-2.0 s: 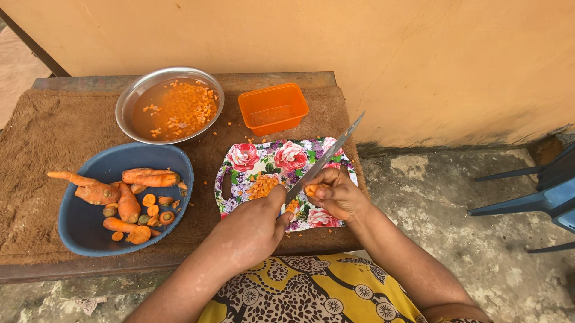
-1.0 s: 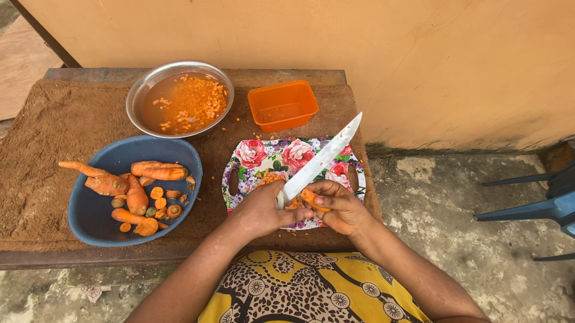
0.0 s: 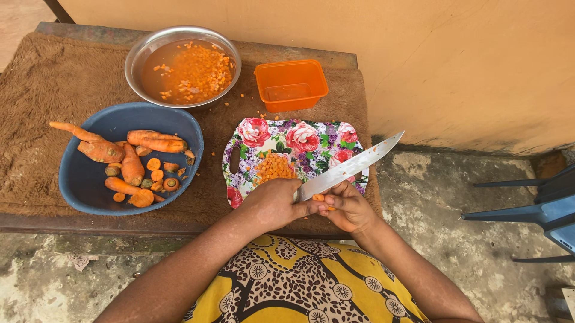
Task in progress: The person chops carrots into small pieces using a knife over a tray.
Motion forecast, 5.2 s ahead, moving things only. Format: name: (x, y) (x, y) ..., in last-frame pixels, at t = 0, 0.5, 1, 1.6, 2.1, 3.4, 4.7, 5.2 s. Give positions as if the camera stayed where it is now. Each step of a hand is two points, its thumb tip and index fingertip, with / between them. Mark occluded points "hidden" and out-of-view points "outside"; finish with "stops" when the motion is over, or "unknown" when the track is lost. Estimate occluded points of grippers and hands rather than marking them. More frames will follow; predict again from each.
large kitchen knife: (340, 173) (324, 167) (316, 165) (318, 169) (324, 167) (323, 164) (308, 150) (297, 147)
short carrot piece: (323, 201) (315, 191) (316, 194) (313, 189) (312, 194) (308, 189) (324, 177) (317, 186)
left hand: (322, 212)/(299, 200) (314, 195)/(296, 198) (310, 184)/(295, 202) (313, 186)/(289, 203) (321, 206)/(296, 196) (311, 193)/(289, 190) (302, 177)/(280, 179) (279, 160)/(259, 167)
right hand: (329, 200)/(317, 189) (319, 195)/(317, 188) (316, 190)/(306, 186) (311, 196)/(308, 187) (315, 205)/(308, 189) (313, 197)/(311, 188) (320, 186)/(324, 174) (316, 193)/(316, 179)

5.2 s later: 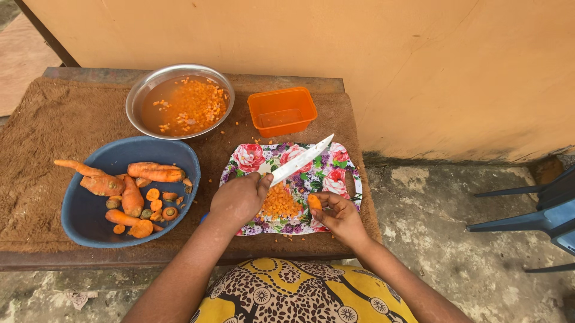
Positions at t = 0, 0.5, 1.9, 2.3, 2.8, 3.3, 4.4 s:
large kitchen knife: (291, 167) (319, 179) (315, 184) (297, 168) (315, 182) (311, 184) (295, 173)
left hand: (274, 180)/(256, 188) (316, 222)/(287, 203) (308, 207)/(287, 214) (284, 192)/(266, 184) (303, 210)/(283, 194) (302, 213)/(282, 197) (289, 201)/(265, 193)

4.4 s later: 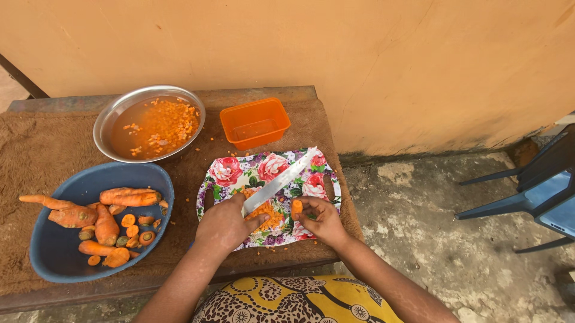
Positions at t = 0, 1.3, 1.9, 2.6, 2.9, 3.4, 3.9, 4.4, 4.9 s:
large kitchen knife: (272, 188) (293, 202) (296, 200) stops
left hand: (268, 217)/(244, 211) (276, 230)/(268, 227) (278, 229)/(271, 225) (279, 230)/(272, 228) (271, 235)/(269, 230) (265, 234)/(269, 225) (275, 233)/(272, 227) (271, 231)/(275, 220) (273, 231)/(275, 222)
right hand: (297, 217)/(294, 202) (289, 226)/(295, 214) (293, 223)/(295, 210) (293, 221)/(295, 208) stops

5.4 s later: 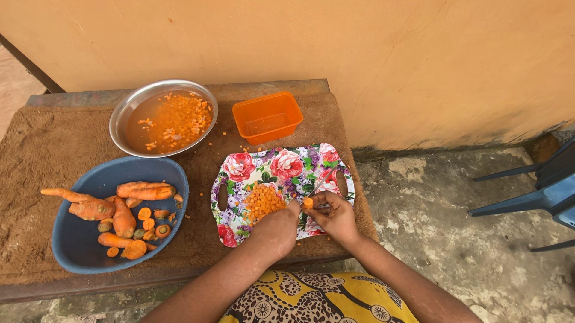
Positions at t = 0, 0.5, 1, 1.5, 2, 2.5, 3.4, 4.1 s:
left hand: (286, 227)/(289, 217) (288, 222)/(294, 209) (288, 226)/(291, 214) (296, 220)/(288, 217) stops

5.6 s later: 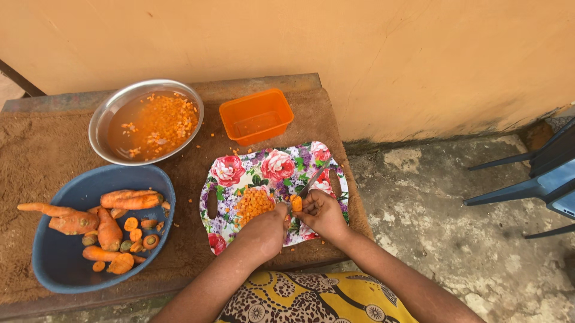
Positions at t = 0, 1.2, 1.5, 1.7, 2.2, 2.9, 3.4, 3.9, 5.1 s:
large kitchen knife: (304, 190) (264, 204) (275, 210) (278, 207) (251, 203) (274, 191) (306, 201) (301, 195) (298, 190)
short carrot piece: (296, 204) (311, 192) (311, 196) (309, 196) (315, 187) (285, 211) (293, 226) (290, 218) (292, 215)
left hand: (282, 223)/(278, 219) (240, 235)/(239, 219) (243, 246)/(263, 210) (244, 246)/(266, 207) (226, 240)/(232, 204) (276, 228)/(258, 226) (301, 246)/(270, 226) (296, 229)/(271, 226) (297, 227)/(272, 226)
right hand: (296, 213)/(302, 206) (311, 195)/(303, 189) (309, 200)/(310, 193) (310, 201)/(310, 193) (305, 201)/(300, 182) (294, 217)/(281, 208) (302, 236)/(289, 223) (294, 229)/(289, 220) (298, 224)/(297, 212)

